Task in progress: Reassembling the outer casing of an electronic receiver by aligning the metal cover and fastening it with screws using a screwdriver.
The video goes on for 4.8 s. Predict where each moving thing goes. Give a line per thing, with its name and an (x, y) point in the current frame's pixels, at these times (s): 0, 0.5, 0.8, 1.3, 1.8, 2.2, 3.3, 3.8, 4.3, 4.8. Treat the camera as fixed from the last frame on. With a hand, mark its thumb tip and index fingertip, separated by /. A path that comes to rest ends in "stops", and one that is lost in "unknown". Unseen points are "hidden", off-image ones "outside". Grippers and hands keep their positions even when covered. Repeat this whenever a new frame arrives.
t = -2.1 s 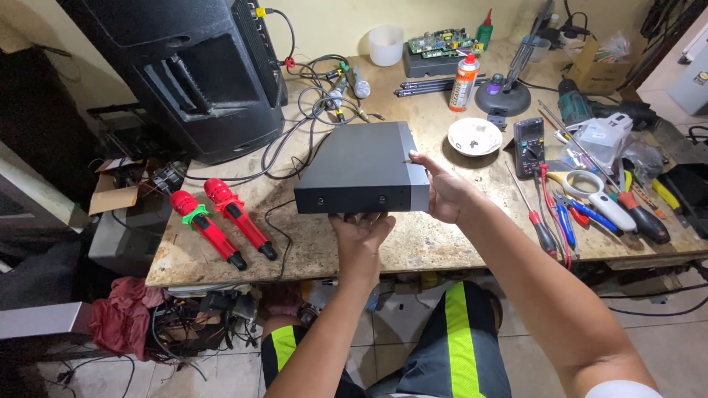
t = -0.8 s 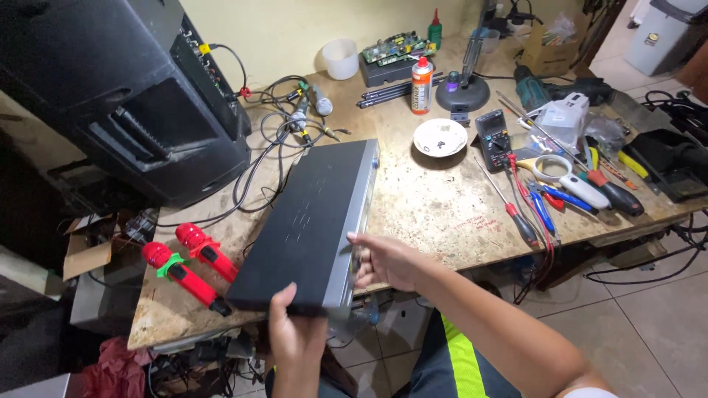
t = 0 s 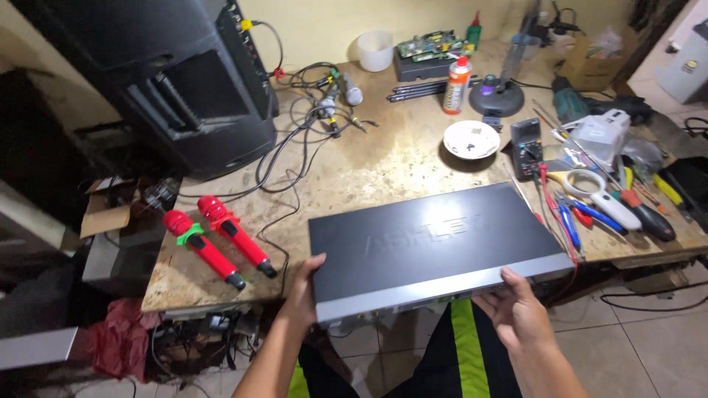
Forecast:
black Ashley receiver: (431, 250) (418, 223) (388, 218) (354, 231) (354, 233) (378, 205) (393, 207) (399, 205) stops
black metal mounting bracket: (492, 124) (492, 124) (492, 124) (492, 124) (492, 124) (494, 121) (520, 217) (513, 286) (499, 291) (501, 296)
left hand: (323, 258)/(339, 258) (324, 206)/(314, 212) (306, 195)/(300, 209) (293, 185)/(286, 182) (306, 184)/(296, 176) (481, 255)/(459, 232) (506, 261)/(493, 247) (533, 285)/(529, 271) (507, 283)/(496, 275) (502, 290)/(493, 289)
right hand: (503, 271)/(499, 270) (462, 256)/(459, 260) (428, 251)/(425, 252) (420, 270)/(402, 264) unknown

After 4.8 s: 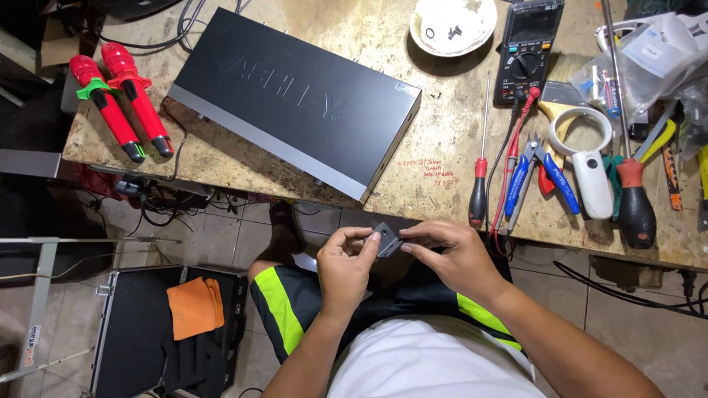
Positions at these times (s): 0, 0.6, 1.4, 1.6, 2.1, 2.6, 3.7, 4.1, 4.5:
black metal mounting bracket: (384, 240) (394, 239) (365, 218) (362, 220) (346, 223) (345, 225) (347, 222) stops
left hand: (378, 236)/(372, 231) (370, 228)/(381, 226) (382, 226)/(354, 206) (377, 222)/(349, 203) (357, 236)/(329, 219) (356, 236)/(327, 224) (365, 229)/(346, 230) (376, 233)/(348, 230) (367, 230)/(332, 220)
right hand: (408, 245)/(402, 228) (410, 241)/(407, 236) (405, 206)/(399, 189) (397, 174)/(396, 100) (366, 191)/(379, 119) (357, 214)/(343, 179) (357, 207)/(350, 170) stops

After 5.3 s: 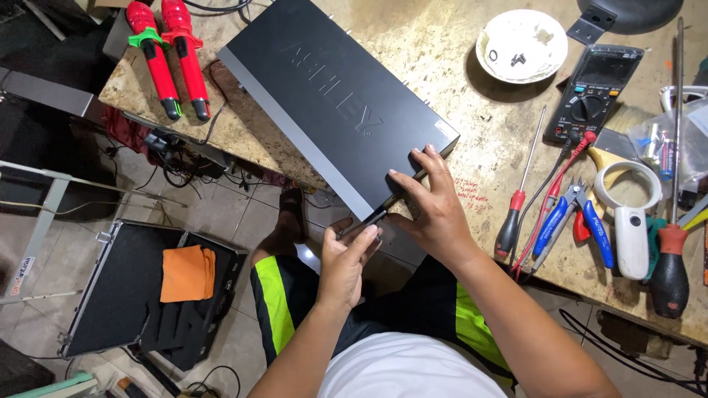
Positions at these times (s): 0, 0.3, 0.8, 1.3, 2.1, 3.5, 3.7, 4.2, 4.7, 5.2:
black metal mounting bracket: (365, 226) (364, 228) (372, 232) (369, 240) (366, 227) (376, 219) (375, 219) (379, 219) stops
left hand: (375, 227)/(350, 220) (370, 231)/(351, 225) (357, 233)/(358, 227) (356, 240)/(364, 234) (371, 228)/(356, 226) (370, 217)/(357, 218) (369, 218)/(356, 219) (375, 214)/(357, 215) (381, 207)/(358, 211) (379, 209)/(357, 211)

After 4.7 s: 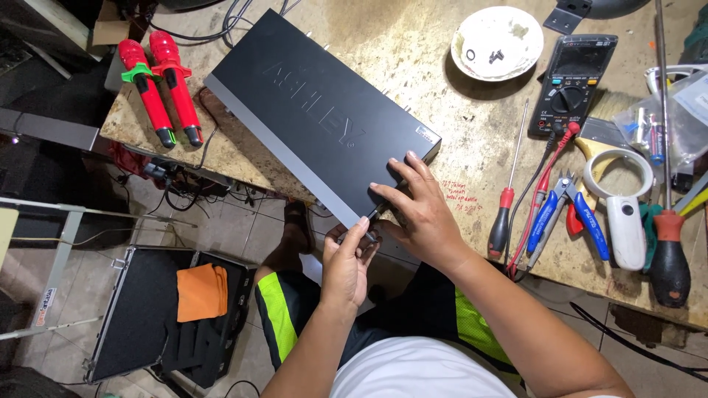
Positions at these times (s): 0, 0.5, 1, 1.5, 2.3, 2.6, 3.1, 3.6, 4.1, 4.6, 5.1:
left hand: (368, 217)/(348, 222) (367, 219)/(348, 222) (333, 225)/(358, 231) (340, 228)/(352, 232) (340, 225)/(346, 233) (341, 224)/(345, 230) (346, 212)/(341, 219) (367, 221)/(348, 221) (366, 235)/(350, 232) (368, 222)/(347, 223) (367, 220)/(348, 221)
right hand: (381, 224)/(371, 187) (374, 223)/(371, 188) (370, 224)/(372, 187) (371, 227)/(372, 189) (370, 229)/(371, 190) (368, 229)/(371, 189) (369, 228)/(370, 188) (369, 227)/(371, 187) (377, 239)/(371, 188) (382, 222)/(378, 186) (385, 220)/(378, 187)

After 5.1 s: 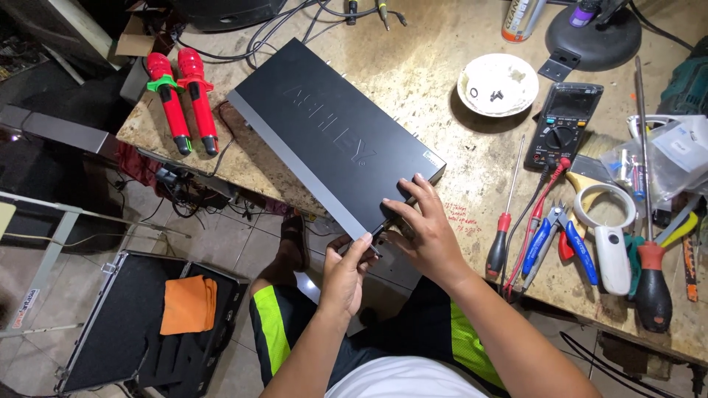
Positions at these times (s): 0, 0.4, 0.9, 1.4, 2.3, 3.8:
black Ashley receiver: (334, 138) (334, 138) (326, 135) (326, 135) (332, 143) (353, 163)
black metal mounting bracket: (374, 244) (373, 245) (434, 166) (497, 83) (483, 93) (483, 93)
left hand: (370, 234)/(350, 236) (370, 237)/(353, 238) (388, 211)/(370, 185) (500, 93)/(497, 54) (263, 59)/(258, 79) (247, 109)/(249, 124)
right hand: (387, 236)/(382, 204) (387, 239)/(382, 204) (428, 280)/(426, 260) (449, 254)/(451, 237) (370, 216)/(415, 189) (457, 183)/(467, 176)

